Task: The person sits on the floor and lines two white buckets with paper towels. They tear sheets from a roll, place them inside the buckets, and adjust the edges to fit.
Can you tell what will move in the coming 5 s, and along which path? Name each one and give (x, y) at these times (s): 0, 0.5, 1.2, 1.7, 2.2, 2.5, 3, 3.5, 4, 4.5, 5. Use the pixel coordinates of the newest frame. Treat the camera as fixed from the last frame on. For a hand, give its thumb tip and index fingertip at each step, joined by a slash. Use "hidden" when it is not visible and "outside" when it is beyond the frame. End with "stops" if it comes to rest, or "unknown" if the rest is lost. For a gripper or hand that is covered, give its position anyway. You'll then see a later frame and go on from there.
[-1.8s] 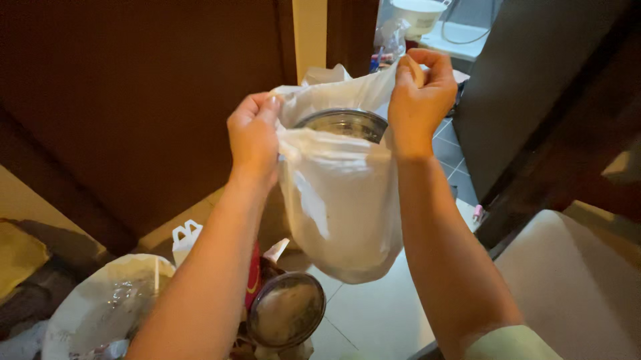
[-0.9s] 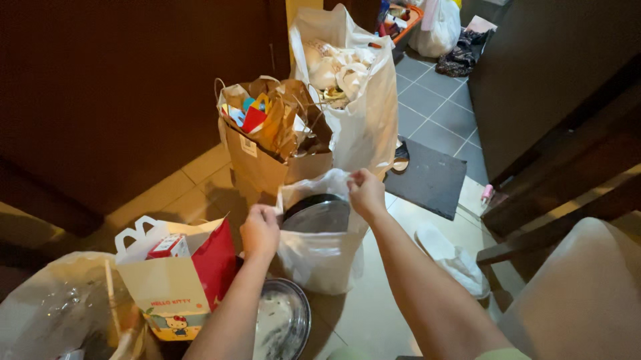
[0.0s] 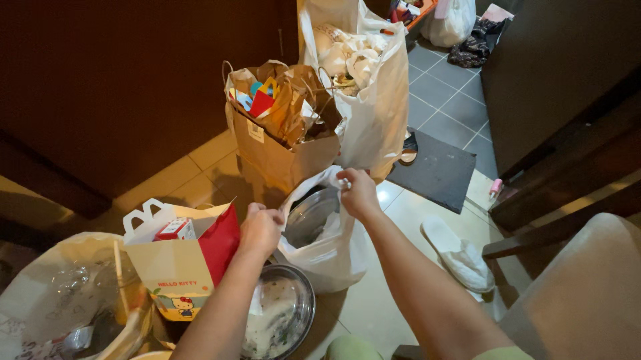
white plastic bag with containers: (322, 232) (313, 226) (311, 227) (312, 210) (311, 207) (309, 204) (307, 205) (316, 186) (309, 224) (310, 223) (302, 200)
round plastic food container: (274, 311) (274, 311) (274, 311) (270, 302) (268, 296) (275, 287) (278, 297) (300, 240) (298, 225) (300, 225) (318, 205)
left hand: (274, 224)/(282, 220) (275, 240)/(280, 235) (274, 247)/(266, 226) (267, 243)/(272, 211) (257, 236)/(268, 223) (247, 242)/(252, 223) (248, 242)/(247, 220) (254, 249)/(248, 232) (269, 255)/(254, 219) (269, 245)/(246, 211) (150, 244)/(152, 230)
right hand: (346, 188)/(340, 177) (337, 169)/(329, 160) (302, 228)/(303, 220) (287, 280)/(293, 239) (288, 270)/(295, 244) (292, 262)/(296, 221) (302, 267)/(299, 234) (323, 198)/(316, 174) (306, 217)/(291, 198) (305, 221)/(290, 213) (168, 248)/(150, 236)

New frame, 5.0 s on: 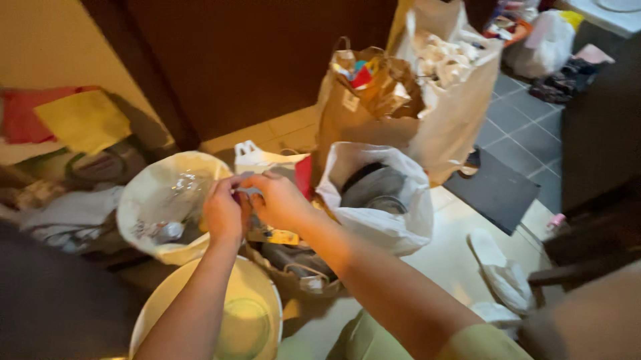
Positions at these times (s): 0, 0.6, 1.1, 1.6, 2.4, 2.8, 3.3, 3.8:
printed plastic bin liner with trash: (172, 207) (185, 211) (182, 215) (182, 216) (193, 216) (192, 217) (189, 216) (198, 206)
left hand: (238, 192)/(242, 181) (211, 249)/(217, 230) (223, 246)/(225, 241) (220, 249)/(211, 247) (235, 250)/(230, 251) (247, 243)/(245, 245) (243, 245)/(241, 246) (198, 230)/(193, 220)
right hand: (254, 198)/(244, 184) (236, 215)/(238, 217) (238, 223)/(235, 228) (242, 202)/(244, 203) (257, 209)/(260, 192) (246, 213)/(251, 201) (242, 227)/(247, 199) (246, 199)/(257, 179)

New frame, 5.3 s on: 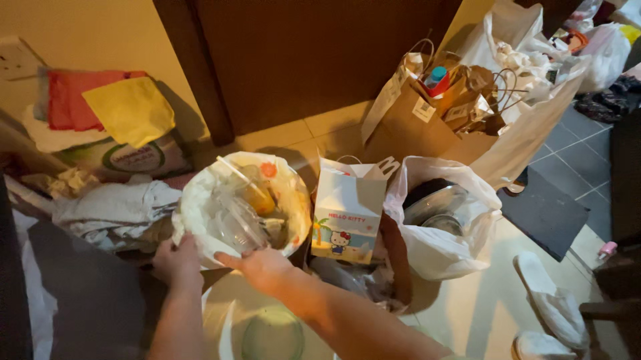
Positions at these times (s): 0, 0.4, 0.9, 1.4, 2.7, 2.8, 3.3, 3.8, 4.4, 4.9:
printed plastic bin liner with trash: (241, 208) (244, 211) (248, 211) (248, 211) (257, 207) (258, 207) (264, 215) (283, 136) (365, 107) (361, 149)
left hand: (191, 236)/(182, 240) (199, 230)/(189, 226) (195, 211)/(198, 218) (187, 208)/(185, 206) (246, 191)/(247, 193) (256, 197)/(255, 197) (200, 226)/(200, 215) (197, 242)/(190, 228) (319, 193)/(302, 172) (339, 187)/(320, 156)
right hand: (251, 269)/(216, 254) (242, 277)/(227, 269) (288, 219)/(311, 183) (294, 204)/(299, 195) (246, 217)/(261, 181) (253, 209)/(266, 193) (272, 186)/(274, 177) (315, 81)/(305, 76) (407, 84)/(399, 76) (372, 151)/(372, 155)

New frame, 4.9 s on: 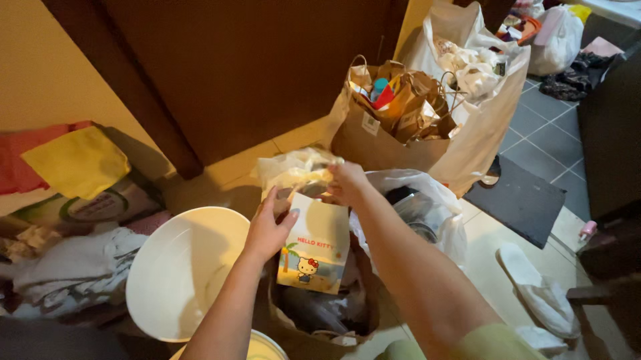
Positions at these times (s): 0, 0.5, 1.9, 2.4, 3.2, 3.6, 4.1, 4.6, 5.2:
printed plastic bin liner with trash: (298, 175) (306, 177) (289, 265) (289, 265) (289, 265) (289, 265) (289, 265) (289, 265) hidden
left hand: (296, 214)/(272, 185) (299, 224)/(284, 193) (436, 312)/(391, 230) outside/(637, 334) unknown
right hand: (330, 166)/(331, 169) (343, 162)/(345, 164) (466, 290)/(500, 239) outside unknown

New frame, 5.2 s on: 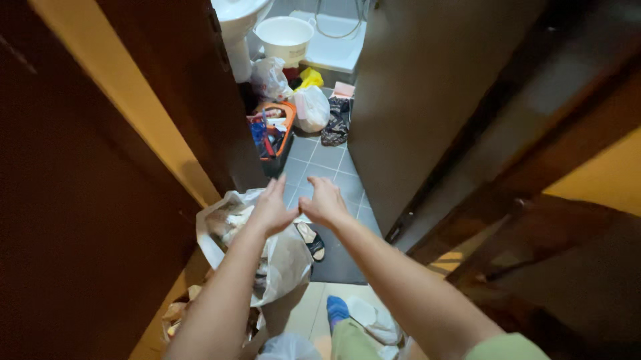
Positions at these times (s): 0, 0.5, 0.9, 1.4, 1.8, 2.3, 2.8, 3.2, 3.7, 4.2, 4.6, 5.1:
white roll of bags: hidden hidden hidden hidden hidden hidden (267, 86) (267, 86) (267, 96) (267, 105) (268, 93) (267, 87)
left hand: (301, 210)/(280, 175) (307, 138)/(287, 112) (304, 118)/(289, 97) (304, 102)/(292, 86) (301, 93)/(289, 79) (289, 81)/(276, 69) (274, 80)/(263, 72) (266, 96)/(261, 91) (265, 106)/(265, 104) (265, 107)/(263, 105) (265, 102)/(260, 98) (264, 83)/(263, 84)
right hand: (304, 199)/(311, 179) (312, 128)/(317, 114) (307, 108)/(312, 96) (303, 92)/(308, 83) (301, 83)/(304, 75) (295, 70)/(295, 64) (278, 70)/(278, 66) (274, 96)/(272, 92) (267, 120)/(265, 118) (272, 118)/(267, 112) (268, 96)/(267, 90) (269, 82)/(269, 84)

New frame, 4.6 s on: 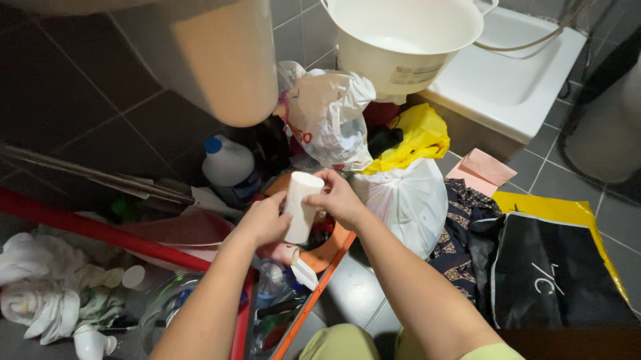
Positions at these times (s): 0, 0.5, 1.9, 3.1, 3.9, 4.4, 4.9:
white roll of bags: (301, 207) (303, 196) (325, 184) (306, 182) (310, 202) (313, 206) (310, 217)
left hand: (291, 217)/(288, 194) (301, 176)/(302, 170) (317, 189)/(334, 175) (299, 180)/(322, 175) (314, 194)/(327, 184) (319, 192)/(324, 180) (319, 196)/(321, 185)
right hand: (306, 202)/(311, 181) (323, 166)/(321, 168) (345, 176)/(351, 159) (377, 147)/(365, 150) (358, 181)/(358, 181) (344, 198)/(348, 183) (348, 190)/(348, 195)

